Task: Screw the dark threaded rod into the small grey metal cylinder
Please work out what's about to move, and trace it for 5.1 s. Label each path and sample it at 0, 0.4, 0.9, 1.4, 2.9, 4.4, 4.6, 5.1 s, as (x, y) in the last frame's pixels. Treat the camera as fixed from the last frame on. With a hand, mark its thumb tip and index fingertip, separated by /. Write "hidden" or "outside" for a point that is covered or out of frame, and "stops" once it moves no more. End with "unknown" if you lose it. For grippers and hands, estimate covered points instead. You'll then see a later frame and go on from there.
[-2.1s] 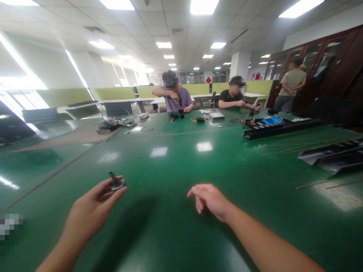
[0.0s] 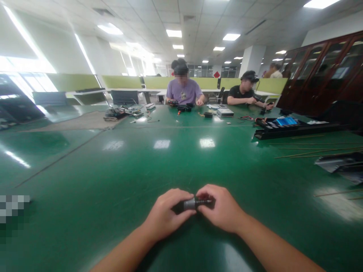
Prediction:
small grey metal cylinder with shaft: (189, 204) (189, 204) (184, 198) (176, 194) (191, 200) stops
short dark threaded rod: (202, 202) (202, 203) (196, 193) (181, 188) (204, 200) stops
left hand: (193, 212)/(194, 200) (190, 207)/(193, 203) (186, 188)/(192, 198) (178, 181)/(184, 196) (195, 206)/(193, 197) stops
right hand: (202, 208)/(197, 201) (202, 210)/(197, 201) (203, 208)/(196, 189) (203, 209)/(196, 190) (201, 204)/(198, 202) (201, 203)/(200, 202) stops

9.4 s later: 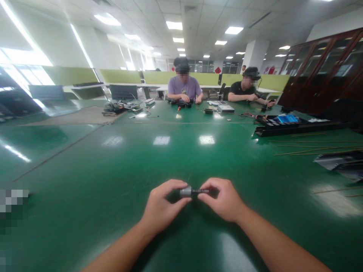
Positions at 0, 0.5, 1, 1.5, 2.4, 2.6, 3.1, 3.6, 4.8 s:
small grey metal cylinder with shaft: (186, 192) (186, 192) (186, 191) (186, 191) (184, 189) (184, 189) (184, 189) (179, 182) hidden
short dark threaded rod: (200, 191) (200, 191) (200, 192) (201, 191) (202, 190) (203, 189) (205, 189) (210, 183) (201, 193)
left hand: (188, 197)/(187, 188) (188, 198)/(187, 188) (188, 197)/(188, 188) (188, 197)/(187, 188) (187, 195)/(185, 185) (187, 195)/(185, 185) (186, 195)/(185, 185) (183, 188)/(179, 179) unknown
right hand: (201, 196)/(201, 195) (201, 195)/(201, 195) (201, 196)/(202, 195) (201, 195)/(202, 195) (203, 193)/(203, 193) (204, 193)/(204, 192) (205, 193)/(204, 192) (208, 187)/(208, 186) (200, 199)/(200, 195)

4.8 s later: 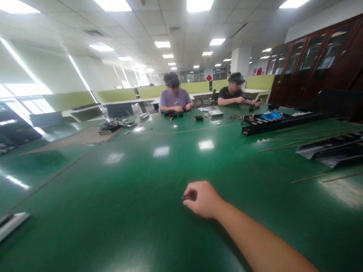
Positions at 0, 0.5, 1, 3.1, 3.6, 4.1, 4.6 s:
short dark threaded rod: (187, 197) (183, 196) (183, 206) hidden hidden hidden hidden
small grey metal cylinder with shaft: hidden hidden hidden hidden hidden (107, 181) (170, 188)
short dark threaded rod: hidden hidden hidden hidden hidden (103, 177) (176, 183)
right hand: (185, 202)/(186, 199) (182, 200)/(183, 199) (183, 217)/(180, 208) (179, 213)/(177, 207) (179, 213)/(177, 207) (191, 185)/(191, 183) (187, 190)/(190, 182)

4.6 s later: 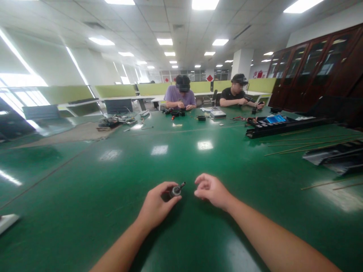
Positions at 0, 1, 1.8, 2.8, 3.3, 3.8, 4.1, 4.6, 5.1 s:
small grey metal cylinder with shaft: (176, 191) (181, 201) (183, 202) (183, 203) (183, 203) (182, 202) stops
short dark threaded rod: (182, 186) (193, 200) (196, 201) (195, 202) (196, 203) (194, 201) stops
left hand: (179, 196)/(179, 187) (185, 207)/(188, 198) (187, 209)/(191, 199) (186, 210)/(189, 199) (187, 209)/(189, 199) (185, 208)/(188, 198) stops
right hand: (195, 193)/(197, 185) (194, 207)/(189, 200) (191, 208)/(189, 205) (193, 206)/(190, 206) (193, 207)/(192, 206) (192, 205)/(191, 204) stops

